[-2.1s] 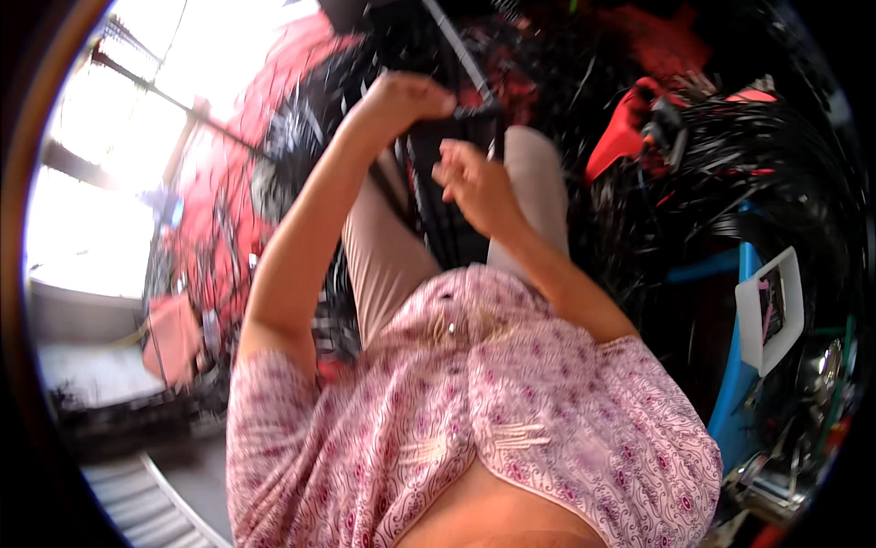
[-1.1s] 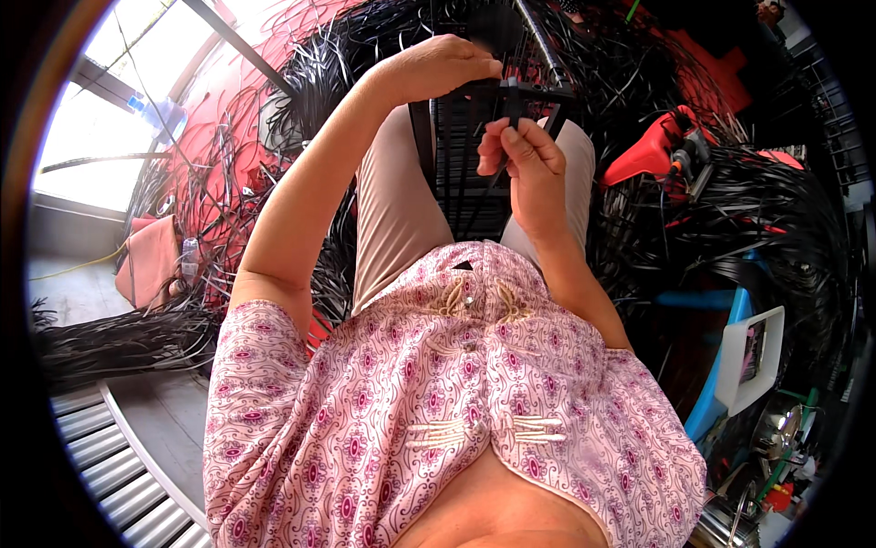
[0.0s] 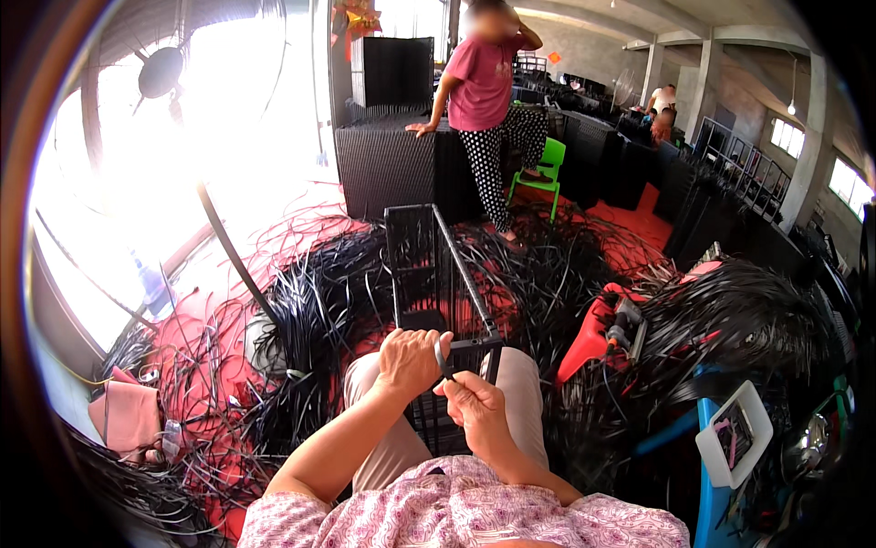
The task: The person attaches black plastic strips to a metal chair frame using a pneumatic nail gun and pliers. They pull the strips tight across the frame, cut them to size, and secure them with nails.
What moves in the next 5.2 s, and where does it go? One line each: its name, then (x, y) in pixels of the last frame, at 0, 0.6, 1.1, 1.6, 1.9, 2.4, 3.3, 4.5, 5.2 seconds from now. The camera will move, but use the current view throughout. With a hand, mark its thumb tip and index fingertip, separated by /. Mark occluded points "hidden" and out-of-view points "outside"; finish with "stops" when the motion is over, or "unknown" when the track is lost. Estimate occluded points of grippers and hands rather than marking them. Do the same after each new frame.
black metal chair frame: (438, 312) (443, 346) (438, 344) (434, 347) (436, 346) (443, 344) (453, 347) stops
black plastic strip: (446, 370) (485, 309) (459, 301) (454, 327) (455, 318) (459, 308) (476, 340) (450, 310) (463, 348)
left hand: (447, 336)/(431, 351) (453, 333)/(436, 346) (451, 327)/(433, 346) (454, 346)/(434, 346) (456, 355)/(438, 341) (456, 353)/(440, 338) (462, 353)/(461, 337) (461, 354)/(467, 336) (459, 356)/(471, 338)
right hand: (449, 379)/(438, 390) (487, 316)/(470, 316) (461, 306)/(444, 312) (448, 263)/(437, 273) (446, 260)/(436, 269) (444, 265)/(442, 275) (498, 316)/(494, 309) (452, 323)/(455, 317) (495, 358)/(492, 350)

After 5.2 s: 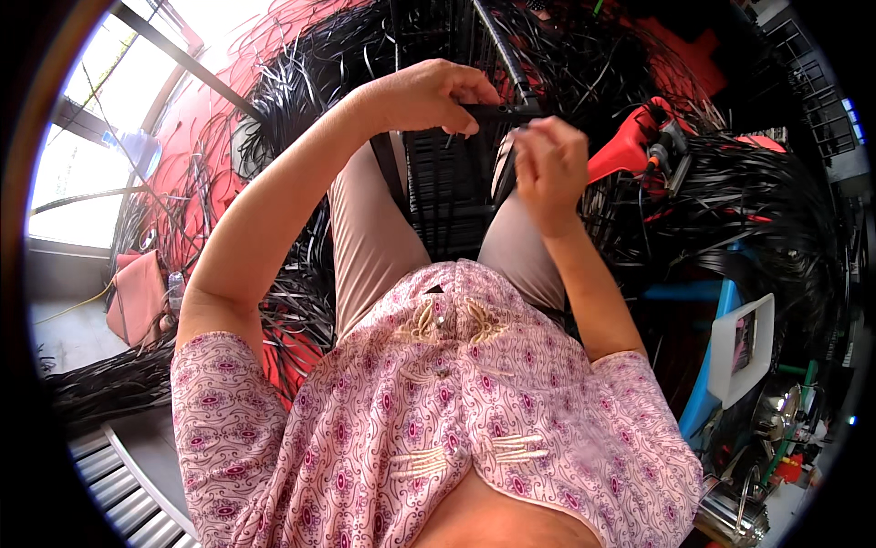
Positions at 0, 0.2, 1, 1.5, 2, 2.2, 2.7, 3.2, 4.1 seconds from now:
black metal chair frame: (458, 116) (456, 117) (458, 95) (462, 89) (455, 99) (453, 121) (453, 114) (443, 88) (468, 101)
black plastic strip: (476, 121) (469, 140) (474, 128) (477, 121) (492, 118) (498, 117) (486, 111) hidden hidden
left hand: (469, 131)/(489, 108) (466, 131)/(488, 106) (478, 127)/(472, 90) (475, 137)/(478, 117) (483, 133)/(481, 106) (479, 129)/(479, 107) (487, 89)/(491, 110) (474, 119)/(480, 115) (458, 103)/(457, 102)
right hand: (521, 140)/(520, 128) (486, 152)/(483, 145) (475, 103)/(477, 98) (468, 103)/(475, 106) (515, 85)/(534, 66) (537, 126)/(551, 108) (504, 142)/(537, 113) (545, 196)/(571, 170) (620, 258)/(648, 250)

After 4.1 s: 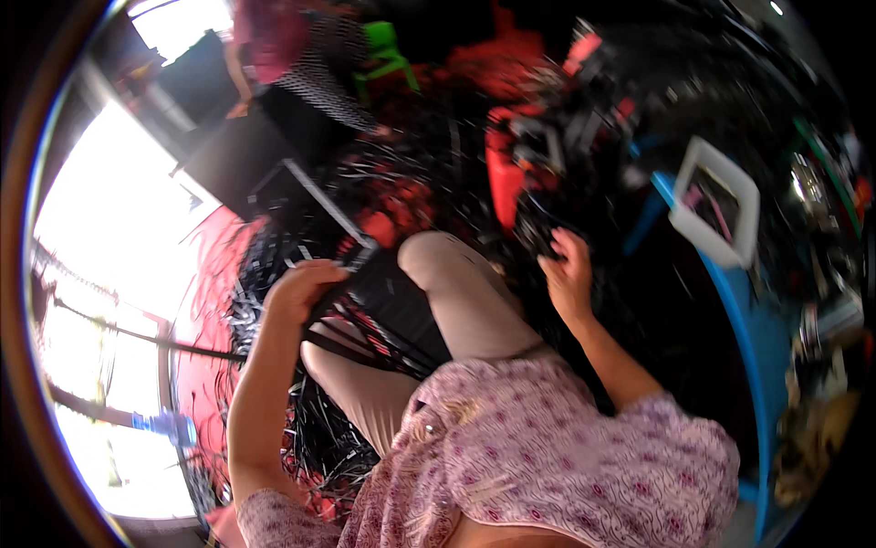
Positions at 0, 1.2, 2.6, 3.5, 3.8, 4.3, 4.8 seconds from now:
black metal chair frame: (342, 267) (360, 293) (378, 270) (382, 305) (382, 297) stops
gray pneumatic nail gun: (538, 144) (538, 144) (525, 138) (492, 170) (423, 260) (395, 276) (378, 282)
black plastic strip: hidden hidden hidden (401, 287) (397, 274) (396, 268) (399, 266)
left hand: (337, 275)/(337, 274) (340, 264)/(338, 256) (402, 315)/(396, 320) (401, 293)/(397, 301) (395, 276)/(395, 283) (401, 272)/(399, 280) (404, 272)/(403, 273)
right hand: (543, 261)/(554, 234) (699, 199)/(705, 187) (520, 143)/(536, 139) (527, 167)/(522, 151) (471, 268)/(469, 249) (443, 279)/(445, 263) (432, 282)/(438, 268)

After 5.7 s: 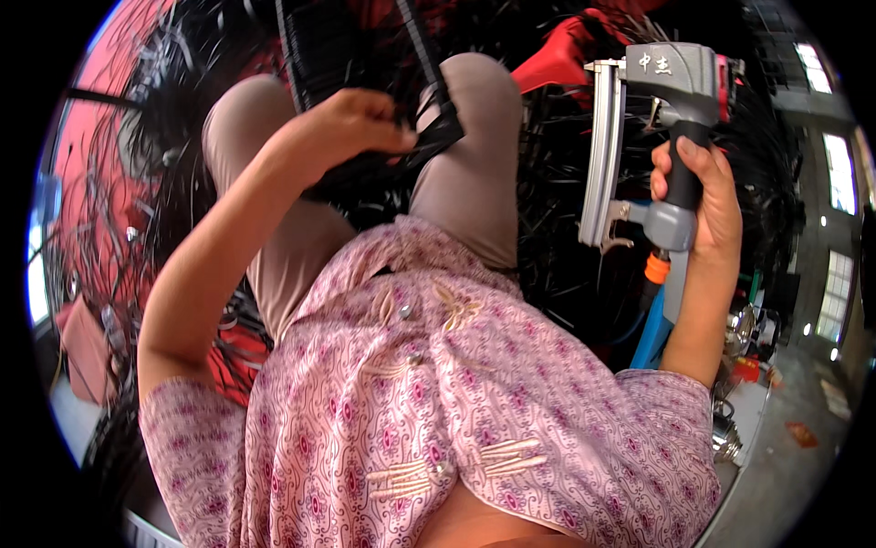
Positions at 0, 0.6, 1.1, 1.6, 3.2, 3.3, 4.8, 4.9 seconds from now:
black metal chair frame: (370, 89) (384, 4) (482, 50) outside (408, 142) (401, 129) (414, 138) (411, 138)
gray pneumatic nail gun: (660, 137) (695, 48) (652, 82) stops
pink-handled pliers: hidden hidden (739, 324) (739, 324) (577, 206) (554, 187) (676, 175) (738, 219)
left hand: (405, 139)/(392, 139) (410, 267)/(392, 241) (437, 211)/(447, 202) (420, 186)/(436, 167) (486, 115)/(460, 77) (475, 131)/(452, 103) (378, 58)/(366, 12) (374, 96)/(361, 56)
right hand: (677, 144)/(665, 137) (684, 53)/(711, 57) (701, 176)/(732, 179) (705, 281)/(705, 287) (564, 250)/(607, 195) (550, 222)/(589, 176) (630, 172)/(673, 135) (702, 183)/(732, 162)

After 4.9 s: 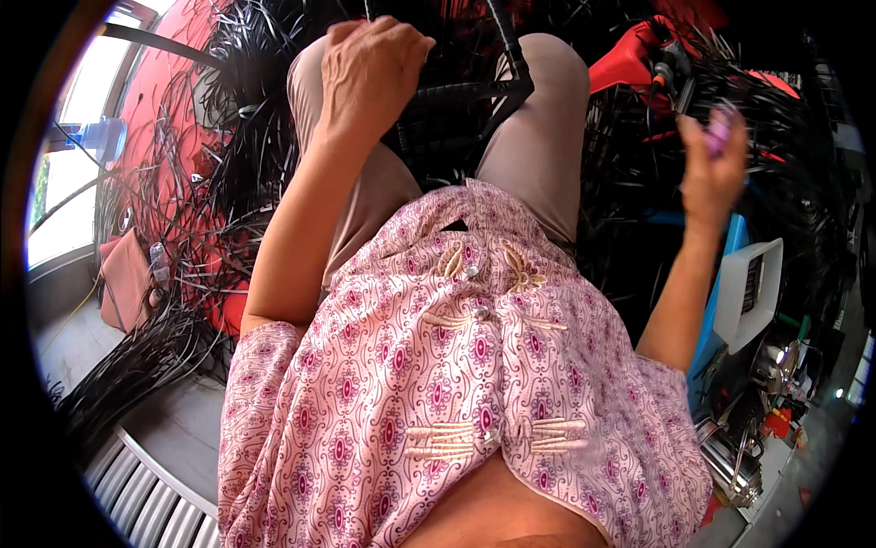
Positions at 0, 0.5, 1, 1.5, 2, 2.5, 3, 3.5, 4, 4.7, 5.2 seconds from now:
black metal chair frame: (449, 75) (433, 85) (432, 58) (431, 32) (454, 65) (450, 84) (449, 87) (443, 100) (414, 96) (439, 71) (441, 77)
pink-handled pliers: (719, 132) (755, 285) stops
black plastic strip: hidden hidden hidden (461, 185) (522, 214) (526, 208) (491, 94) (461, 66) (463, 55) (465, 39) (476, 37)
left hand: (425, 48)/(418, 26) (478, 20)/(442, 11) unknown
right hand: (688, 115)/(721, 104) (786, 237)/(809, 261) (442, 145)/(442, 136) (445, 164)/(432, 160) (509, 184)/(472, 175) (520, 185)/(479, 162) (486, 105)/(492, 95) (442, 44)/(469, 52) outside (452, 19)/(442, 24) (466, 16)/(454, 22)

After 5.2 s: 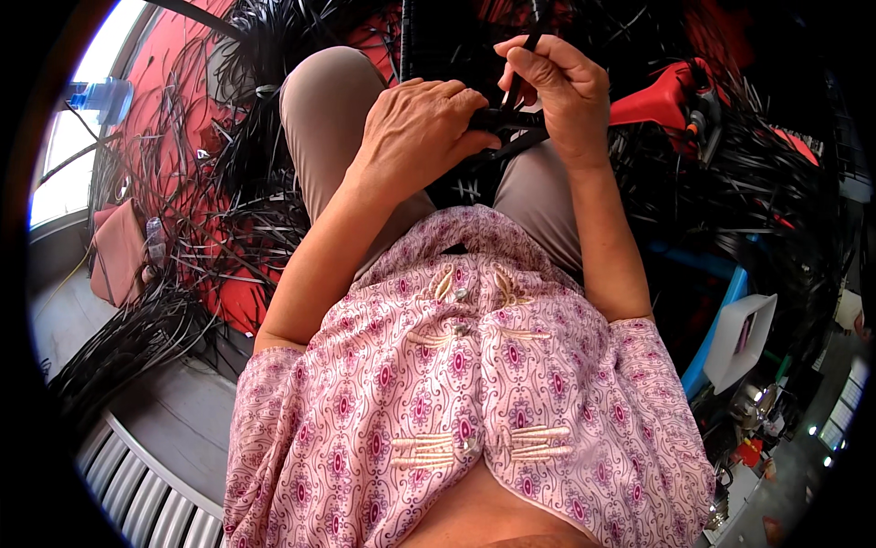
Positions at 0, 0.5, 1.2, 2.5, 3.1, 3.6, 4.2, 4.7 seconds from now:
black plastic strip: (520, 71) (512, 72) (523, 72) (512, 80) (492, 77) (484, 81) (518, 123) (533, 154)
left hand: (494, 143)/(477, 103) (473, 92)/(474, 82) (497, 135)/(481, 104) (494, 139)/(467, 120) (494, 142)/(467, 121) (504, 133)/(510, 105) (500, 129)/(502, 102) (513, 130)/(498, 104)
right hand: (513, 46)/(498, 49) (505, 37)/(504, 68) (511, 44)/(503, 56) (500, 43)/(514, 78) (474, 28)/(489, 46) (468, 60)/(485, 46) (509, 154)/(510, 143) (519, 119)/(508, 135)

